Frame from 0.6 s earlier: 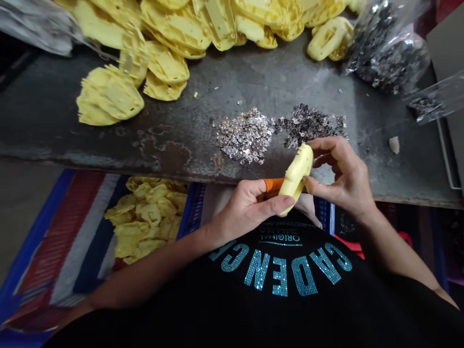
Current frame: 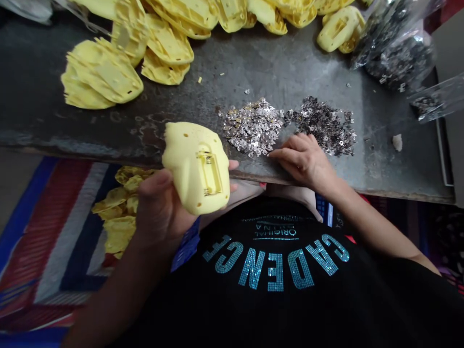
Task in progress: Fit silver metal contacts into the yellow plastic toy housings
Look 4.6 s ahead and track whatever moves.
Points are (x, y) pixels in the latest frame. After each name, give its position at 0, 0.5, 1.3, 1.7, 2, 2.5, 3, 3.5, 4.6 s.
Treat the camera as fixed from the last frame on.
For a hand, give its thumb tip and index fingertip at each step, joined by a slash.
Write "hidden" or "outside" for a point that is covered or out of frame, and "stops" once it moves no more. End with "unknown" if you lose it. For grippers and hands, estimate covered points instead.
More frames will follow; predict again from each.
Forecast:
yellow plastic toy housing: (196, 167) (209, 164) (278, 190) (277, 188) (277, 186) (281, 185) (274, 181) (276, 185) (278, 186)
small silver metal contact: (269, 155) (311, 153) (295, 170) (289, 168) (287, 168) (287, 169) (285, 169) (288, 172) (290, 172)
left hand: (162, 155)/(209, 141) (178, 155)/(214, 129) (269, 178)/(289, 172) (267, 171)/(291, 171) (268, 171)/(292, 169) (273, 173)/(293, 171) (258, 162)/(285, 164) (265, 172)/(287, 166) (269, 174)/(291, 166)
right hand: (278, 154)/(270, 155) (314, 158)/(307, 159) (297, 171)/(302, 175) (290, 171)/(290, 175) (293, 165)/(287, 171) (286, 172)/(287, 179) (299, 170)/(286, 172) (296, 171)/(285, 171) (292, 174)/(298, 175)

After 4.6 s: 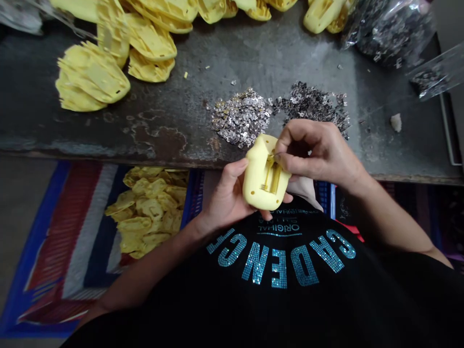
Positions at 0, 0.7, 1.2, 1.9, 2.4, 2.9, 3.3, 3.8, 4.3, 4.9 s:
yellow plastic toy housing: (266, 173) (270, 173) (266, 171) (265, 176) (270, 186) (277, 201) (282, 202) (301, 182) (293, 154) (277, 159)
small silver metal contact: (275, 157) (276, 156) (275, 157) (273, 161) (280, 172) (293, 190) (297, 190) (319, 169) (300, 139) (284, 144)
left hand: (254, 160)/(280, 153) (253, 152)/(283, 153) (247, 150)/(278, 151) (252, 166)/(280, 155) (258, 176)/(285, 169) (268, 198)/(294, 176) (275, 197)/(296, 176) (298, 173)/(306, 161) (288, 133)/(296, 136) (264, 141)/(285, 144)
right hand: (277, 159)/(284, 160) (273, 158)/(280, 158) (287, 154)/(274, 155) (285, 165)/(268, 162) (292, 178)/(277, 177) (307, 193)/(291, 197) (313, 192)/(295, 196) (323, 172)/(321, 171) (304, 140)/(310, 140) (288, 142)/(290, 144)

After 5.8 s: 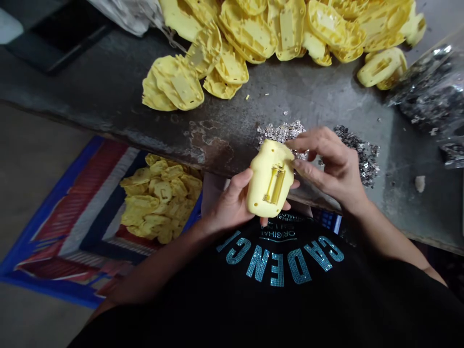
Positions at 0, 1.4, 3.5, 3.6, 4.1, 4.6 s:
yellow plastic toy housing: (270, 179) (305, 181) hidden hidden hidden hidden
yellow plastic toy housing: (174, 82) (174, 82) hidden (261, 179) (268, 183) (268, 185)
left hand: (255, 165)/(287, 169) (294, 214)/(304, 184) unknown
right hand: (289, 168)/(282, 150) (298, 186)/(324, 154) (378, 155)/(373, 156) (380, 155)/(376, 156) (374, 151)/(368, 150) (373, 153)/(370, 152)

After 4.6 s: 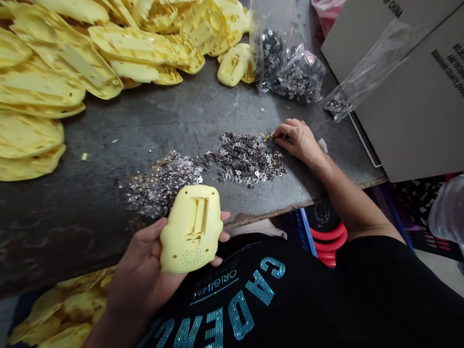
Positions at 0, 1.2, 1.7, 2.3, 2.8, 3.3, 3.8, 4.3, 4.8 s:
yellow plastic toy housing: (192, 229) (211, 227) (211, 228) (211, 231) (182, 258) (90, 341) (115, 325) (108, 328) (102, 341)
silver metal contact plate: (273, 137) (296, 181) (296, 182) (292, 180) (262, 196) (188, 222) (197, 225) (196, 222) (196, 227)
left hand: (174, 217)/(206, 202) (192, 217)/(217, 201) (192, 216)/(217, 199) (192, 221)/(216, 203) unknown
right hand: (277, 140)/(275, 140) (302, 179)/(301, 182) (302, 178)/(300, 179) (294, 183)/(291, 183) (266, 202)/(264, 203) (195, 230)/(192, 225) (211, 228)/(190, 231) (210, 231)/(192, 226) (198, 231)/(208, 225)

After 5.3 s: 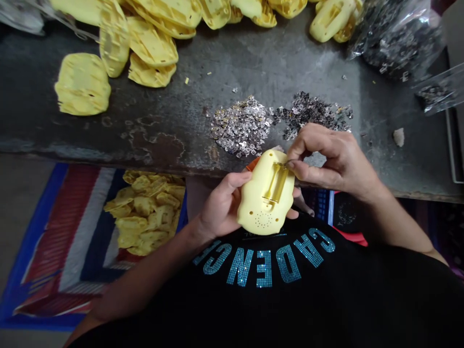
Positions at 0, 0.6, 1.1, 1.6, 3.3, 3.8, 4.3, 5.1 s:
yellow plastic toy housing: (266, 192) (268, 193) (270, 193) (268, 193) hidden (187, 161) (207, 166) (247, 184)
small silver metal contact: hidden hidden hidden hidden (262, 161) (260, 160) (274, 182) (256, 169)
right hand: (289, 165)/(295, 168) (293, 163)/(302, 170) (295, 164)/(296, 167) (290, 167)/(277, 164) (266, 164)/(264, 164) (262, 161)/(262, 164) (276, 180)/(278, 183) (260, 171)/(265, 171)

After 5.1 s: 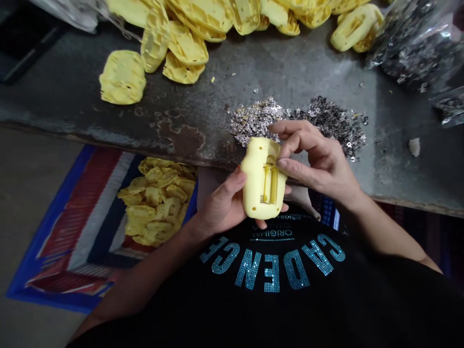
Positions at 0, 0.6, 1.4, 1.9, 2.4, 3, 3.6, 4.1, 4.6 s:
yellow plastic toy housing: (263, 178) (268, 177) (271, 180) (273, 181) (271, 181) (272, 184) (272, 184) (276, 179) (282, 177)
left hand: (246, 168)/(278, 160) (247, 165)/(280, 164) (254, 166)/(288, 164) (253, 167)/(286, 162) (249, 165)/(287, 165) (253, 167)/(290, 165) (251, 167)/(291, 167) (265, 177)/(273, 157) (274, 187)/(280, 178)
right hand: (280, 165)/(284, 165) (277, 166)/(286, 165) (276, 168)/(285, 166) (273, 167)/(284, 168) (286, 175)/(277, 167) (279, 192)/(272, 170) (288, 176)/(273, 175) (278, 177)/(274, 148) (287, 174)/(287, 149)

